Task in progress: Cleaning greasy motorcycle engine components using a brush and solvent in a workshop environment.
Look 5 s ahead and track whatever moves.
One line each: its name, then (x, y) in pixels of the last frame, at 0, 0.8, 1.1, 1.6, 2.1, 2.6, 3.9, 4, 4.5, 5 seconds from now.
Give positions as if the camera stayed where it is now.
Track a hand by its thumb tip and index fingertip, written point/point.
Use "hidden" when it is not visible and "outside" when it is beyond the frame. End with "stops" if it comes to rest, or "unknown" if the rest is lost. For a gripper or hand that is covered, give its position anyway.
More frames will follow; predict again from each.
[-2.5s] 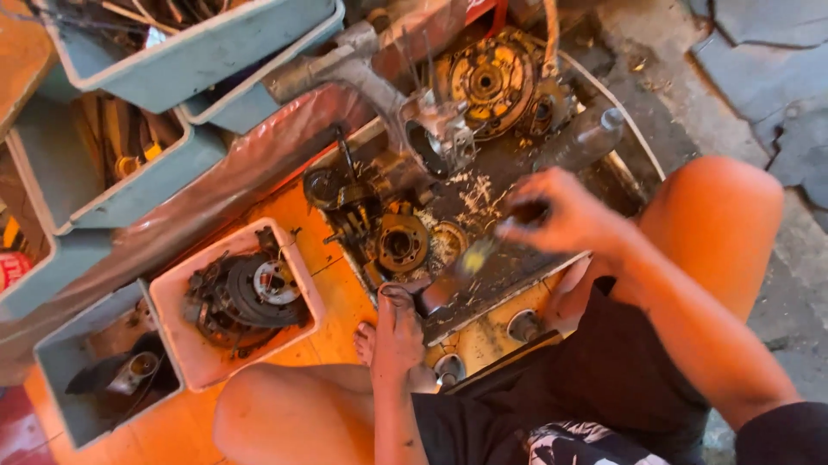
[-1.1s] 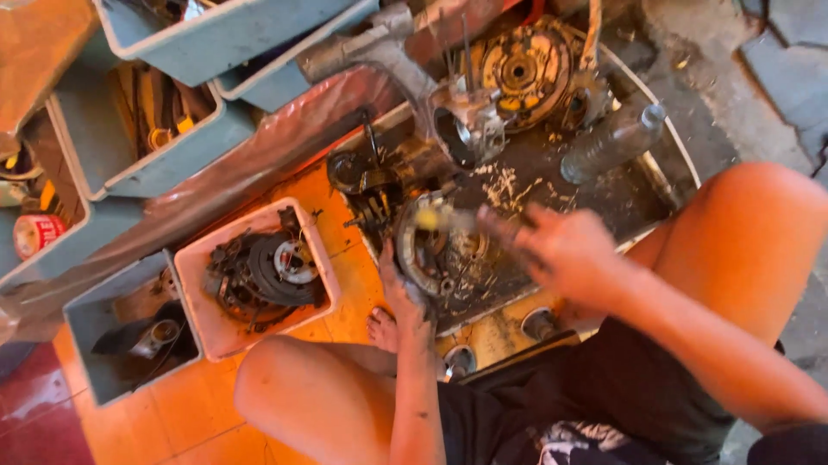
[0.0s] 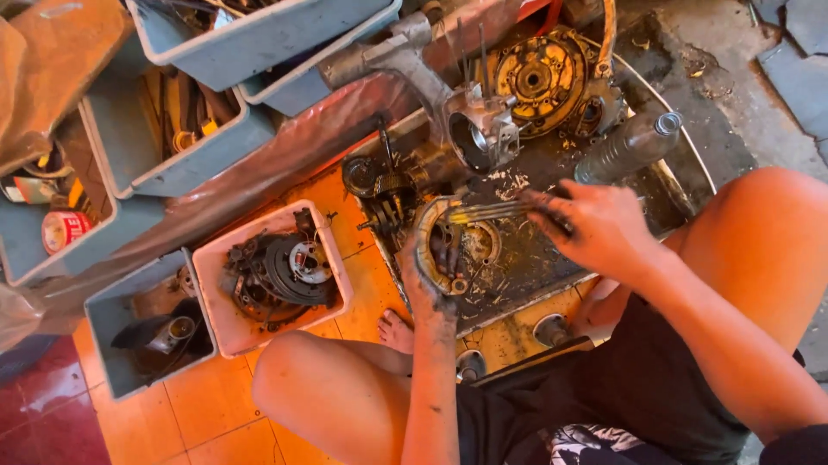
yellow-headed scrub brush: (498, 209) (482, 226) (470, 242) (468, 235) (475, 234) (466, 273) (459, 256) (479, 256) (470, 257) (474, 278)
curved metal brake shoe: (424, 245) (441, 262) (440, 277) (445, 276) (440, 267) (411, 268) (418, 253) (408, 253) (414, 252) (397, 266)
left hand: (404, 235)/(421, 239) (439, 237)/(454, 265) (428, 248)/(447, 271) (445, 258)/(470, 269) (415, 233)/(454, 228) (372, 265)/(404, 233) (412, 253)/(384, 240) (404, 258)/(379, 241) (402, 266)/(390, 239) (381, 267)/(389, 230)
right hand: (539, 222)/(534, 209) (524, 237)/(498, 219) (512, 249)/(486, 232) (519, 249)/(489, 225) (526, 249)/(505, 231) (521, 303)/(500, 284) (516, 276)/(506, 268) (528, 278)/(518, 265) (539, 287)/(516, 269) (545, 300)/(518, 284)

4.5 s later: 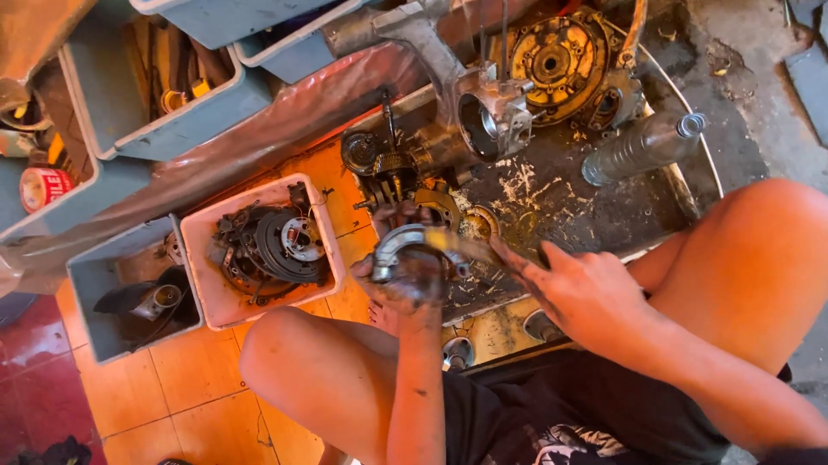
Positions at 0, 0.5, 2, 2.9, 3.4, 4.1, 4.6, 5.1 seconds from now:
yellow-headed scrub brush: (474, 251) (482, 269) (437, 284) (524, 228) (518, 252) stops
curved metal brake shoe: (411, 236) (393, 251) (419, 242) (437, 249) (443, 248) (446, 232) (453, 220) (461, 223)
clear plastic solvent bottle: (642, 149) (642, 149) (642, 149) (642, 149) (642, 149) (628, 90) (601, 166) (618, 163)
left hand: (398, 251)/(387, 221) (376, 252)/(387, 212) (375, 242)/(412, 207) (409, 220)/(431, 221) (420, 222)/(427, 222) (431, 215)/(428, 207) (425, 250)/(429, 215) (444, 238)/(447, 218)
right hand: (541, 286)/(518, 264) (545, 298)/(517, 279) (546, 276)/(527, 255) (553, 246)/(551, 224) (555, 226)/(581, 219) (591, 119)/(662, 52) (544, 237)/(518, 194) (543, 237)/(506, 202)

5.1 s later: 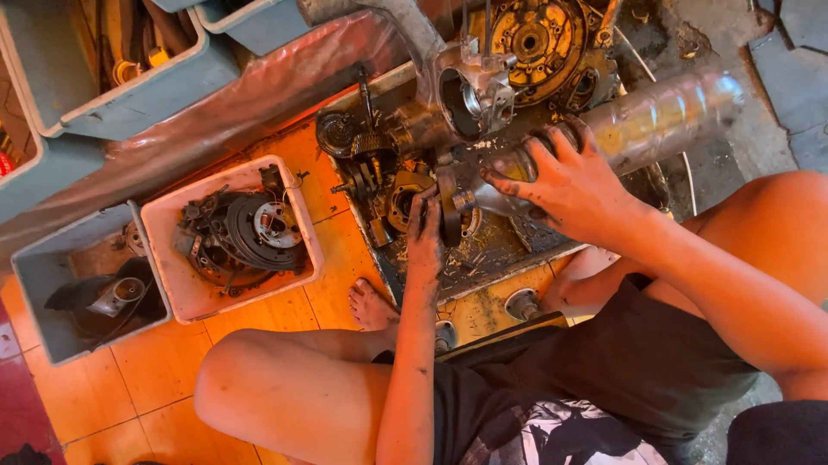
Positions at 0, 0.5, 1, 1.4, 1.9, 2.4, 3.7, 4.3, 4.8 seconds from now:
clear plastic solvent bottle: (611, 139) (622, 132) (626, 129) (628, 113) (629, 104) (625, 99) (633, 115) (539, 158) (617, 130)
left hand: (432, 222)/(434, 201) (438, 214)/(435, 199) (442, 210)/(436, 193) (456, 204)/(442, 184) (464, 205)/(445, 189) (464, 215)/(446, 193) (450, 203)/(464, 199) (421, 198)/(436, 223) (418, 195)/(441, 217)
right hand: (535, 217)/(499, 180) (543, 215)/(505, 190) (544, 206)/(500, 193) (550, 202)/(497, 195) (544, 196)/(487, 195) (530, 195)/(465, 192) (537, 191)/(482, 166) (527, 194)/(543, 124) (591, 140)/(683, 103)

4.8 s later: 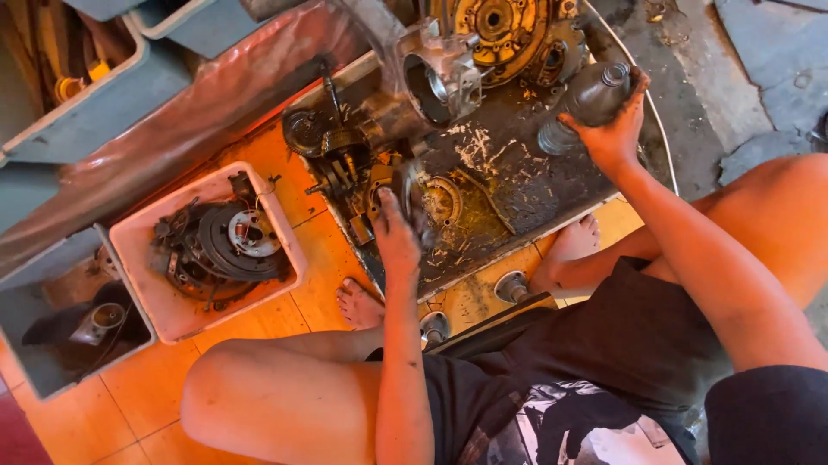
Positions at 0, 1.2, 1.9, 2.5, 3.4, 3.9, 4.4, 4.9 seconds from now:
curved metal brake shoe: (413, 200) (449, 194) (461, 218) (461, 211) (461, 246) (487, 235) (448, 196) (451, 191)
clear plastic solvent bottle: (586, 106) (605, 110) stops
left hand: (389, 193)/(416, 213) (452, 203)/(458, 200) (417, 219)/(424, 207) (424, 214)/(437, 236) (473, 244)/(474, 269) (477, 287)/(474, 249) (437, 227)/(431, 196) (443, 214)/(439, 206)
right hand: (563, 118)/(651, 72) (528, 146)/(528, 124) (478, 227)/(451, 213) (471, 191)/(494, 234) (478, 253)/(472, 244) (500, 195)/(495, 227) (475, 188)/(473, 180) (481, 206)/(482, 198)

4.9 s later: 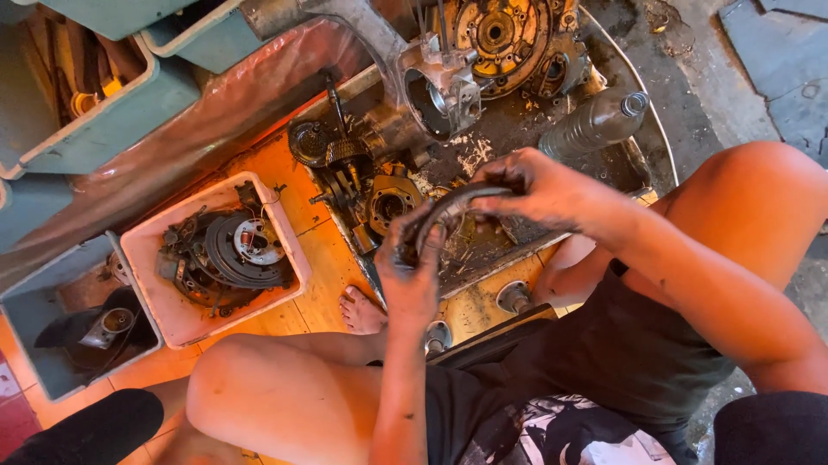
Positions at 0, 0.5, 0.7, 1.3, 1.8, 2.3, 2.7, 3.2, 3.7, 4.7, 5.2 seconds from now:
curved metal brake shoe: (448, 203) (456, 175) (457, 185) (448, 211) (438, 208) (449, 211) (436, 188) (437, 186) (438, 203) (376, 221) (410, 248)
curved metal brake shoe: (459, 222) (459, 222) (459, 222) (459, 222) (459, 222) (459, 222) (459, 222) (459, 222) (459, 222) (459, 222) (447, 183)
left hand: (439, 226)/(435, 217) (440, 215)/(444, 217) (460, 227)/(436, 201) (432, 238)/(444, 214) (424, 242)/(425, 221) (432, 219)/(446, 214) (439, 224)/(435, 217) (414, 211)/(406, 197) (428, 213)/(427, 206) (370, 211)/(374, 229) (414, 244)/(410, 251)
right hand: (477, 218)/(479, 209) (474, 181)/(477, 176) (489, 178)/(489, 171) (484, 171)/(470, 175) (466, 192)/(466, 193) (458, 199)/(457, 185) (460, 186)/(465, 162) (464, 189)/(458, 188) (454, 210)/(454, 206) (460, 223)/(477, 199) (477, 205)/(486, 180)

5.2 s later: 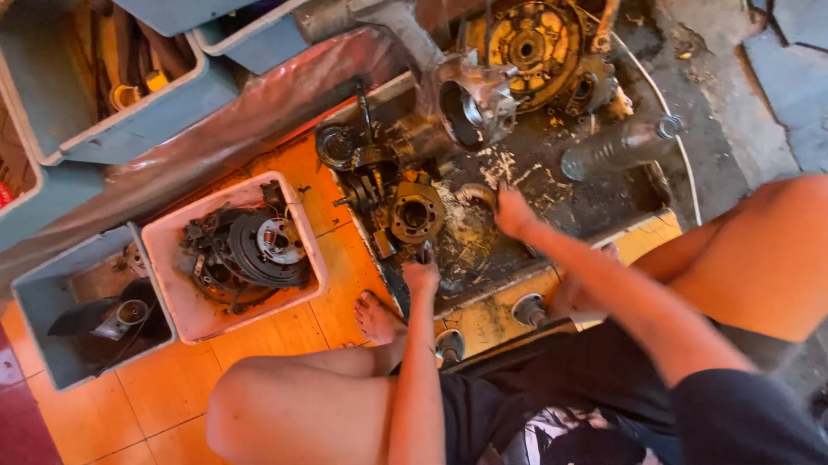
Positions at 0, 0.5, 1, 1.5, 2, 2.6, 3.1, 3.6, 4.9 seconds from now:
yellow-headed scrub brush: (526, 232) (526, 232) (526, 232) (526, 232) (526, 232) (526, 232) (526, 232) (495, 194) (446, 244)
curved metal brake shoe: (426, 254) (451, 248) (450, 248) (450, 248) (450, 248) (450, 248) (450, 248) (450, 248) hidden
curved metal brake shoe: (479, 194) (552, 203) (586, 194) (538, 229) (514, 251) (503, 215) (406, 265) (407, 266) (424, 252)
left hand: (431, 251)/(425, 258) (456, 245)/(443, 244) (439, 211)/(440, 228) (467, 253)/(455, 229) (472, 270)/(433, 254) (479, 228)/(448, 221) (350, 232)/(400, 265) (379, 269)/(383, 239) (415, 245)/(397, 233)
right hand: (495, 216)/(505, 191) (535, 211)/(543, 193) (534, 212)/(531, 211) (509, 236)/(486, 214) (499, 260)/(490, 250) (490, 234)/(474, 242) (497, 219)/(515, 206) (503, 221)/(521, 194) (467, 269)/(459, 270)

